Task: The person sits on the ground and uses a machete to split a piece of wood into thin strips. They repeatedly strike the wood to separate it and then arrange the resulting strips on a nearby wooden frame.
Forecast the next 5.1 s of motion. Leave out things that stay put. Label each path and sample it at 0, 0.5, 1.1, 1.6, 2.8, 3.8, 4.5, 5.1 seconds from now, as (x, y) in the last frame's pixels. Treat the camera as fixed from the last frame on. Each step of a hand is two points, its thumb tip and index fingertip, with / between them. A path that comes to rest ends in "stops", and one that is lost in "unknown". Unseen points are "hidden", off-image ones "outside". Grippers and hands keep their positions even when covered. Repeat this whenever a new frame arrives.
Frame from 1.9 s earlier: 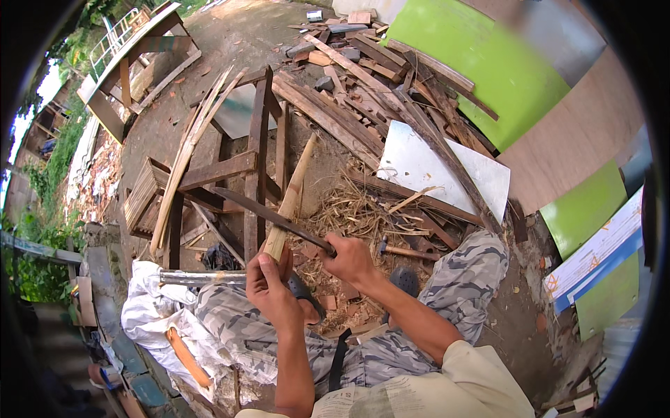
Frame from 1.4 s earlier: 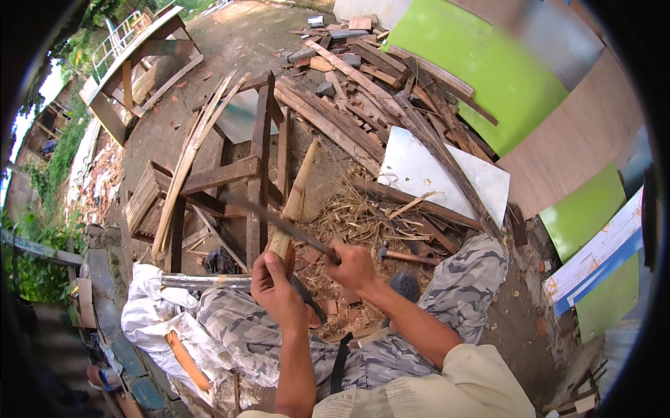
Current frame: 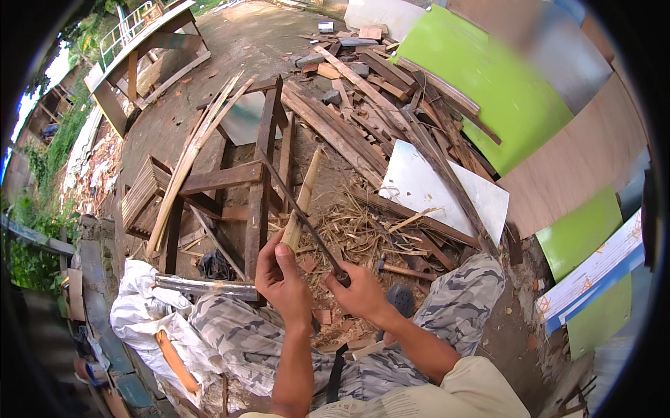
machete: (306, 222) (283, 234) (318, 214) (267, 244) (293, 231) (279, 245) (285, 238) (294, 239)
pale wood strip with a knot: (305, 199) (299, 201) (306, 208) (295, 207) (296, 211) (300, 213) stops
left hand: (278, 246)/(280, 233) (275, 241)/(280, 229) (277, 257)/(283, 245) (256, 268)/(263, 251) (260, 268)/(267, 253) (276, 275)/(287, 266) (269, 275)/(282, 265) (273, 276)/(288, 269)
right hand: (324, 279)/(331, 278) (322, 269)/(331, 270) (336, 254)/(343, 255) (313, 279)/(322, 276) (323, 267)/(332, 266) (320, 279)/(327, 275) (324, 271)/(332, 268) (329, 270)/(337, 267)

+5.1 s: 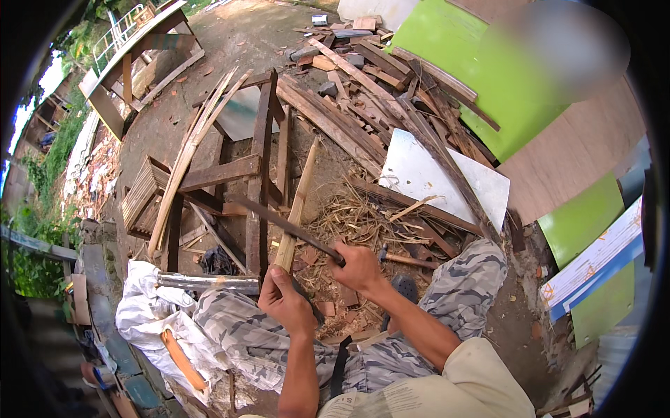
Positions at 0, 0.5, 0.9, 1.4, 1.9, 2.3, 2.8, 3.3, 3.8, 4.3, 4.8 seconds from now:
machete: (292, 229) (273, 231) (275, 242) (268, 257) (307, 217) (288, 238) (285, 241) (289, 230) (311, 209) (319, 211) (312, 227)
left hand: (271, 266)/(286, 259) (256, 268)/(272, 257) (261, 268)/(276, 256) (282, 274)/(286, 262) (296, 277)/(294, 262) (290, 280)/(288, 263) (286, 280)/(284, 263) (285, 280)/(283, 264) (282, 278)/(279, 260) (277, 279)/(276, 263) (278, 280)/(276, 267)
right hand: (328, 259)/(336, 256) (320, 264)/(326, 259) (320, 259)/(323, 252) (328, 277)/(333, 269) (342, 253)/(349, 251) (334, 261)/(340, 255) (331, 260)/(338, 256) (331, 258)/(336, 254) (343, 245)/(349, 243) (333, 256)/(344, 259) (331, 256)/(332, 267)

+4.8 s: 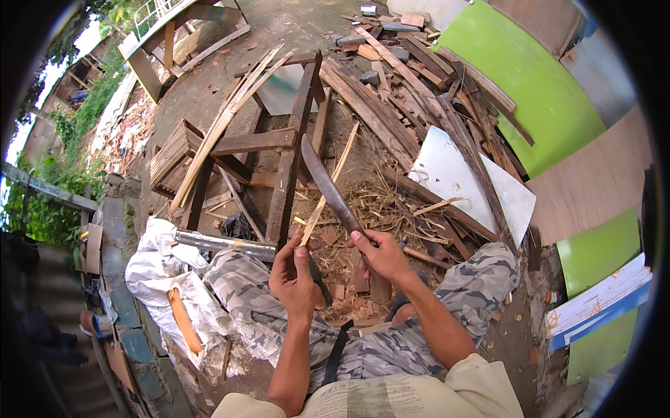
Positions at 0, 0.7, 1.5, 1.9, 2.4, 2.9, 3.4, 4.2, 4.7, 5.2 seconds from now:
machete: (339, 205) (343, 211) (310, 245) (340, 226) (331, 232) (313, 246) (316, 241) (310, 241) (352, 220) (340, 227)
pale wood strip with a knot: (329, 187) (321, 191) (315, 191) (319, 189) (313, 191) (315, 192) (315, 191) (315, 190) (307, 189) (303, 192)
left hand: (298, 249)/(298, 237) (298, 247)/(291, 237) (290, 248)/(284, 242) (293, 251)/(287, 245) (282, 252)/(275, 245) (285, 252)/(280, 245) (285, 252)/(279, 246) (287, 250)/(280, 244) (264, 248)/(269, 245) (273, 256)/(268, 245)
right hand: (353, 235)/(352, 247) (349, 225)/(347, 203) (327, 266)/(319, 238) (346, 242)/(344, 217) (337, 247)/(334, 223) (327, 274)/(319, 246) (326, 260)/(321, 232) (325, 265)/(318, 236) (358, 239)/(357, 212) (344, 240)/(343, 217)

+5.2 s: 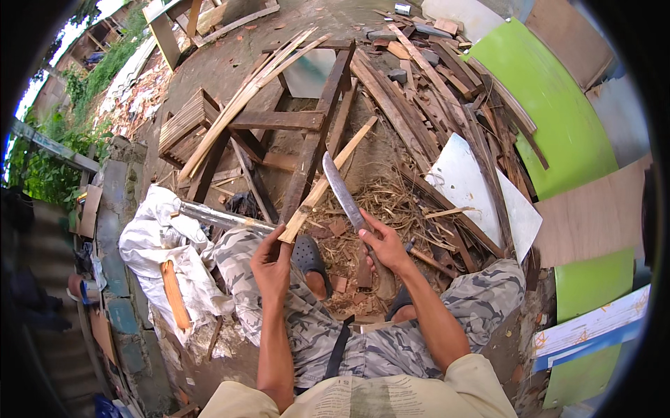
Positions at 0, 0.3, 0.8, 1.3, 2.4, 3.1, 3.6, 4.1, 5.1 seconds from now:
machete: (358, 220) (360, 215) (364, 221) (359, 219) (356, 223) (343, 225) (325, 261) (400, 229) (397, 247)
pale wood strip with a knot: (327, 179) (324, 183) (320, 186) (325, 185) (315, 191) (319, 187) (322, 186) (359, 192) (381, 212)
left hand: (286, 241)/(282, 229) (290, 242)/(288, 232) (291, 249)/(288, 238) (296, 247)/(292, 236) (284, 251)/(280, 242) (288, 249)/(284, 241) (299, 254)/(295, 244) (367, 259)/(360, 243) (378, 229)/(383, 229)
right hand: (361, 234)/(361, 211) (363, 230)/(362, 207) (370, 229)/(366, 209) (365, 234)/(362, 209) (362, 242)/(358, 219) (351, 240)/(348, 216) (351, 283)/(343, 253) (392, 252)/(395, 255) (385, 276)/(389, 268)

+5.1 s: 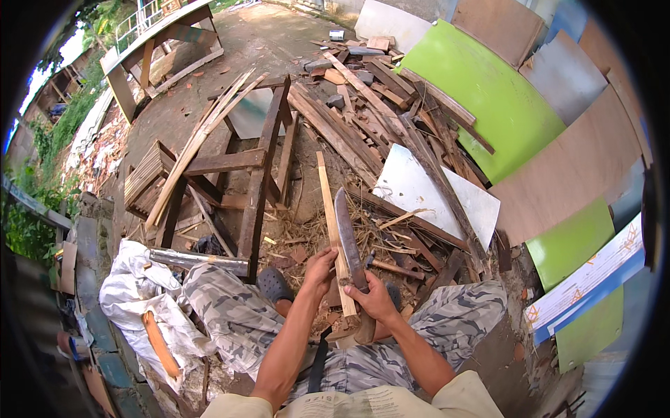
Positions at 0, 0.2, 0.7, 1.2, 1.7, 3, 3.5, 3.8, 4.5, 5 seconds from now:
machete: (353, 259) (364, 258) (365, 254) (378, 250) (369, 263) (357, 251) (363, 236) (358, 237) (348, 241) (345, 244)
pale wood strip with a knot: (333, 230) (336, 229) (334, 192) (340, 215) (334, 236) (310, 199) (284, 186) (242, 175) (251, 168) (239, 166)
bunch of thin wood strips: (196, 138) (196, 138) (196, 138) (196, 138) (196, 138) (196, 138) (196, 138) (196, 138) (196, 138) (192, 151)
left hand: (335, 247)/(340, 246) (337, 247)/(341, 246) (330, 233)/(334, 228) (310, 244)/(321, 261) (328, 257)/(337, 262) (299, 249)/(318, 247) (289, 239)/(294, 233) (252, 226)/(242, 215) (249, 230)/(237, 220) (187, 198)/(176, 190)
right hand: (346, 288)/(350, 280) (354, 285)/(359, 279) (350, 294)/(359, 280) (359, 288)/(367, 277) (352, 289)/(360, 279) (361, 278)/(362, 281) (358, 258)/(357, 262) (354, 257)/(352, 259) (348, 261)/(349, 265) (347, 265)/(350, 270)

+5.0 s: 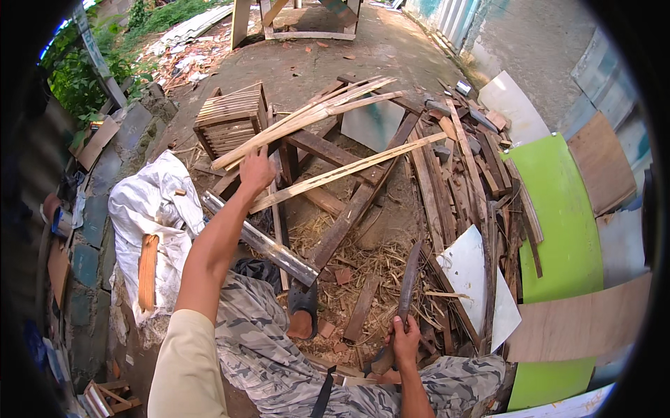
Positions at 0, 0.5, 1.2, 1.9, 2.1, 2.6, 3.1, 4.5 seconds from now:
pale wood strip with a knot: (348, 169) (348, 169) (348, 169) (365, 165) (358, 162) (349, 186) stops
long pale wood strip: (310, 119) (319, 119) (315, 144) (318, 142) (318, 142) (314, 143) (326, 153) (345, 174)
left hand: (274, 162)/(265, 147) (252, 154)/(246, 153) (279, 169)/(272, 171) (306, 202)/(296, 202) (307, 205)/(296, 205) (293, 192)/(284, 177) (287, 205)/(286, 182) (308, 226)/(305, 208)

